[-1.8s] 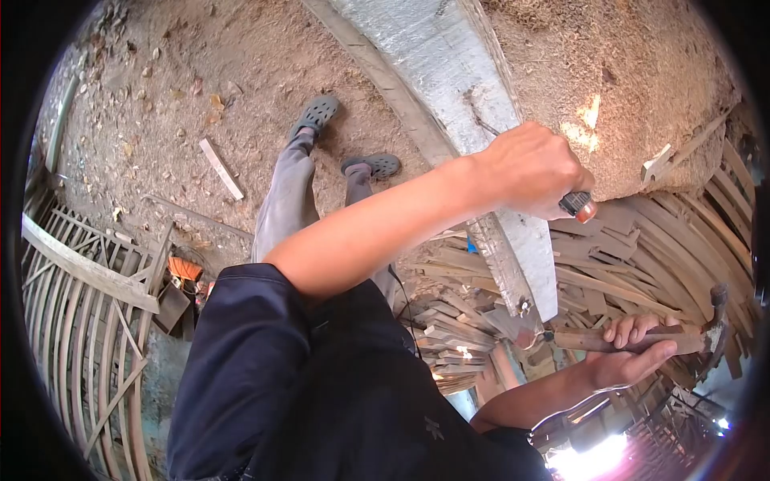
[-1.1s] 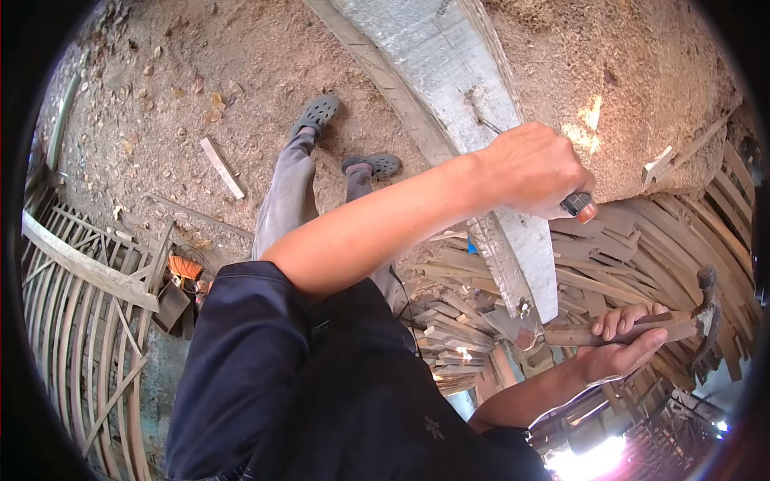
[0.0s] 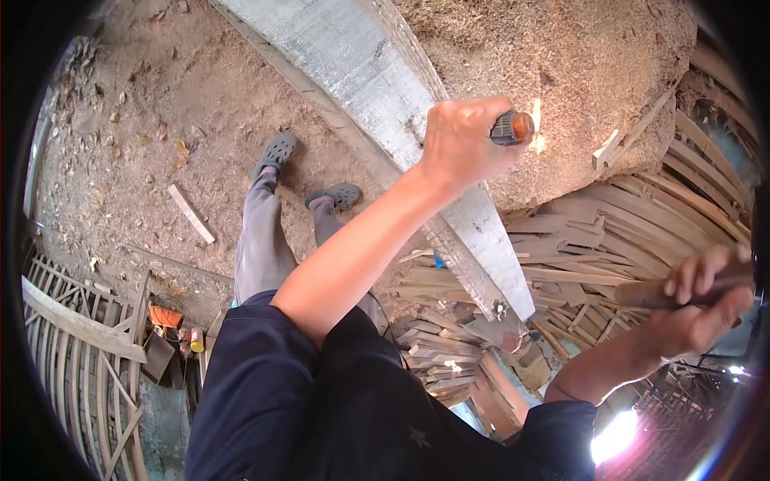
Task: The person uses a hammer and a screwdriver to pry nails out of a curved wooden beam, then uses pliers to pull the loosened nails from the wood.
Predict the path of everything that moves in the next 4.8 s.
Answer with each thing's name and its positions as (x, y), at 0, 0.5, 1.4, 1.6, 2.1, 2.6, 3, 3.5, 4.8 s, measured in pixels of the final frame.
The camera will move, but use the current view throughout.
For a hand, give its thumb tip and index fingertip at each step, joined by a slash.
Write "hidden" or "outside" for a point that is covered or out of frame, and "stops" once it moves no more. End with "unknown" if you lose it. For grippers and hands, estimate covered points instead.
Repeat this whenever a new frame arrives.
orange and black screwdriver: (503, 129) (499, 141) (507, 208) (507, 206) (510, 201) (513, 203) (512, 196) (512, 192) (517, 167)
wooden-handled claw hammer: (722, 286) (621, 208) (602, 306) (601, 305) (597, 302) (597, 297) (594, 295) (591, 293) (613, 337)
left hand: (517, 134)/(506, 128) (513, 135)/(500, 131) (497, 199)/(500, 195) (497, 198)/(499, 195) (499, 193)/(497, 189) (500, 195)/(501, 193) (507, 190)/(499, 185) (506, 182)/(495, 181) (528, 163)/(500, 165)
right hand: (700, 252)/(682, 217) (598, 229)/(604, 209) (621, 309)/(600, 285) (619, 308)/(597, 283) (612, 305)/(591, 283) (612, 301)/(590, 279) (609, 297)/(586, 276) (605, 296)/(583, 274) (630, 378)/(636, 335)

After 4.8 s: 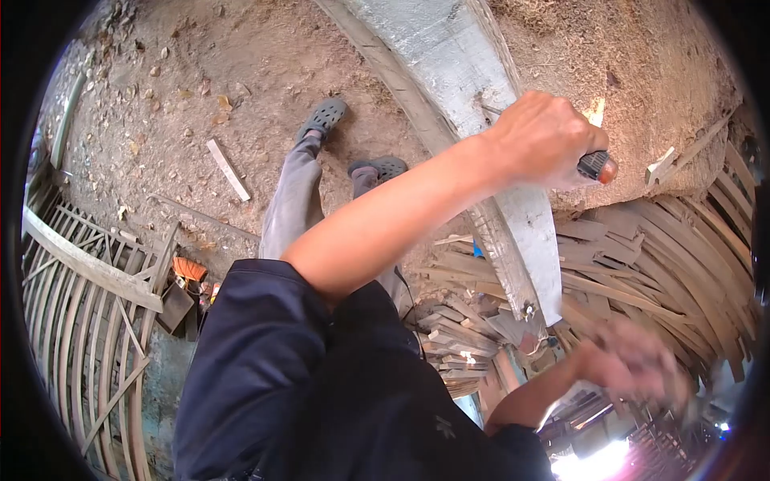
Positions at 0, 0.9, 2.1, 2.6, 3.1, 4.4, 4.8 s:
orange and black screwdriver: (588, 164) (554, 246) (578, 40) (573, 65) (576, 69) (558, 141) (557, 139)
wooden-handled claw hammer: (650, 367) (607, 367) (492, 427) (470, 430) (463, 425) (662, 437) (642, 330)
left hand: (600, 162)/(572, 157) (548, 256)/(551, 234) (615, 61)/(594, 63) (604, 95)/(572, 86) (602, 99)/(573, 82) (573, 169)/(561, 155) (573, 166)/(559, 153)
right hand: (655, 414)/(672, 370) (608, 386)/(604, 338) (501, 435)/(486, 404) (482, 439)/(468, 409) (475, 433)/(460, 406) (649, 376)/(626, 362) (614, 320)/(625, 313)

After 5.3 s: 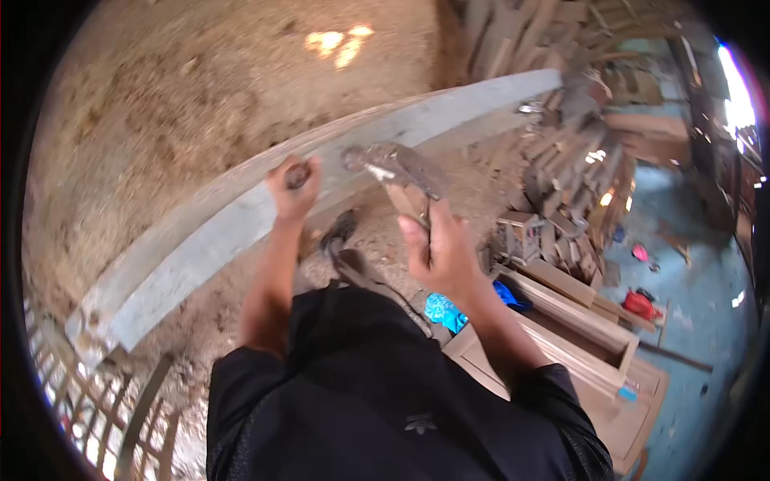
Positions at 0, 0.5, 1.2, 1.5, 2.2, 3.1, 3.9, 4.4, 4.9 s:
orange and black screwdriver: (296, 177) (264, 154) (268, 156) (287, 154) (319, 166) (360, 163) (370, 203) (245, 203) (261, 203)
wooden-handled claw hammer: (413, 207) (491, 251) (482, 260) (472, 249) (584, 159) (514, 191) (444, 142) (450, 173) (469, 164)
left hand: (312, 161)/(308, 172) (287, 139)/(279, 157) (290, 140)/(282, 154) (307, 144)/(302, 158) (337, 159)/(328, 169) (364, 162)/(356, 163) (365, 219)/(360, 216) (227, 187)/(239, 201) (236, 205)/(238, 204)
right hand: (402, 220)/(418, 205) (479, 262)/(488, 244) (481, 260)/(472, 261) (468, 248)/(460, 249) (422, 194)/(424, 190) (516, 163)/(507, 168) (438, 138)/(435, 148) (450, 177)/(443, 183) (469, 170)/(462, 171)

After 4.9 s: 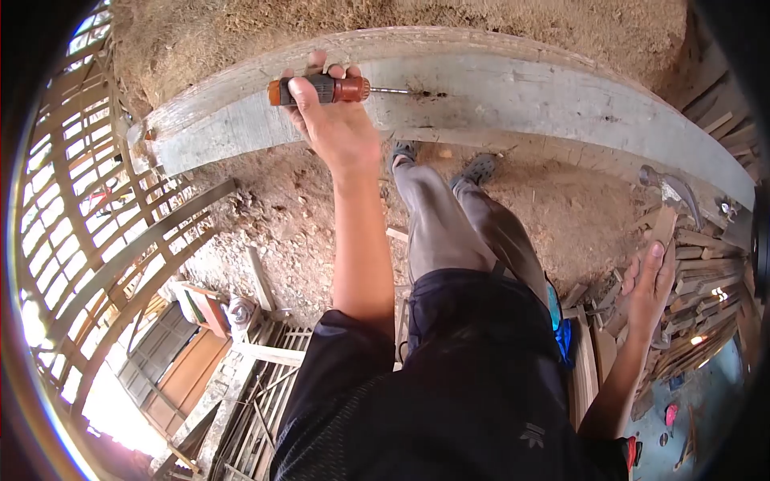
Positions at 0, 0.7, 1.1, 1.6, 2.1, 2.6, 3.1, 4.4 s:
orange and black screwdriver: (337, 89) (335, 112) (309, 87) (345, 59) (338, 62) (332, 65) (326, 38) (355, 48)
wooden-handled claw hammer: (661, 234) (662, 230) (669, 216) (384, 1) (351, 35) (334, 54) hidden (556, 121)
left hand: (287, 78)/(300, 78) (290, 86)/(319, 105) (315, 47)/(325, 73) (365, 28)/(369, 59) (355, 27)/(365, 61) (355, 28)/(362, 61) (337, 6)/(340, 26) (353, 13)/(350, 37)
right hand: (656, 243)/(645, 232) (657, 240)/(647, 229) (666, 228)/(652, 214) (170, 54)/(305, 0) (118, 65)/outside (371, 39)/outside unknown

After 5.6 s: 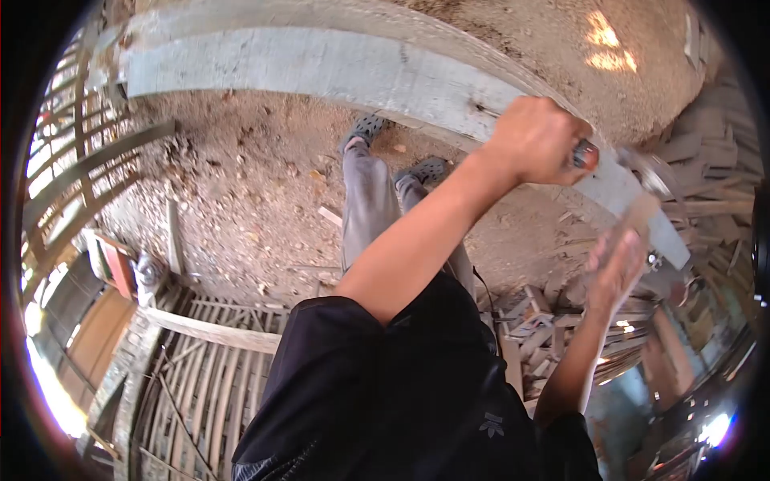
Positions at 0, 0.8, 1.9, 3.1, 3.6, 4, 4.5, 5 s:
orange and black screwdriver: (577, 153) (588, 168) (576, 157) (569, 188) (582, 172) (582, 162) (589, 123) (598, 70)
wooden-handled claw hammer: (630, 224) (680, 263) (675, 295) (658, 302) (647, 304) (603, 241) (661, 301) (647, 326)
left hand: (578, 157)/(572, 147) (578, 163)/(573, 158) (568, 153)/(560, 145) (564, 186)/(562, 177) (576, 175)/(569, 166) (576, 171)/(566, 160) (596, 120)/(572, 118) (598, 112)/(578, 112)
right hand: (631, 231)/(622, 216) (682, 273)/(671, 245) (669, 280)/(656, 255) (662, 311)/(659, 280) (649, 315)/(634, 282) (637, 270)/(625, 259) (675, 310)/(658, 283) (655, 335)/(640, 311)

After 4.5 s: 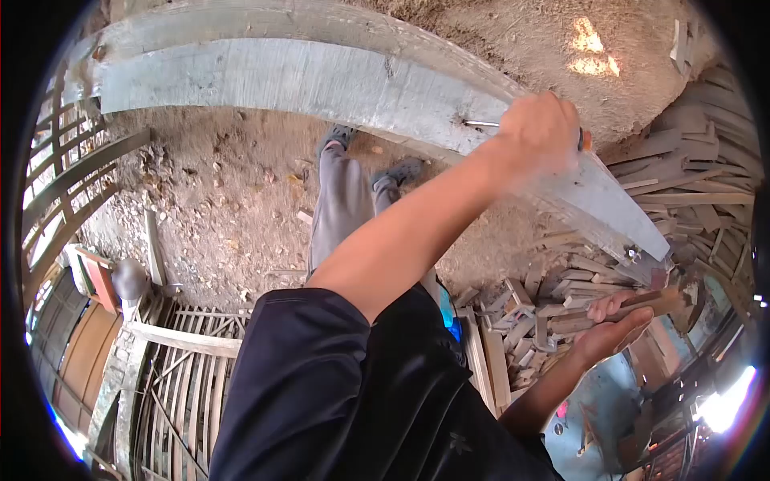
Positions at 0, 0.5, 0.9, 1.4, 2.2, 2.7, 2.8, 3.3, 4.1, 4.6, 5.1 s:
orange and black screwdriver: (574, 138) (587, 88) (566, 214) (540, 229) (544, 207) (546, 200) (541, 204) (520, 220) (479, 242) (531, 252) (526, 225)
wooden-handled claw hammer: (640, 307) (628, 327) (620, 317) (613, 314) (618, 307) (621, 356) (569, 277) (583, 327) (557, 324) (555, 315) (584, 320)
left hand: (581, 135)/(557, 132) (584, 129)/(564, 129) (573, 220)/(571, 208) (547, 228)/(541, 216) (538, 207)/(540, 197) (541, 206)/(535, 193) (538, 212)/(534, 199) (523, 225)/(524, 209) (490, 240)/(481, 227) (531, 247)/(526, 238) (528, 219)/(525, 210)
right hand: (654, 316)/(638, 289) (635, 336)/(621, 313) (631, 324)/(624, 299) (624, 319)/(610, 299) (620, 318)/(612, 290) (625, 368)/(602, 348) (573, 313)/(555, 305) (580, 332)/(569, 314) (555, 327)/(548, 314) (556, 319)/(545, 307) (588, 329)/(579, 305)

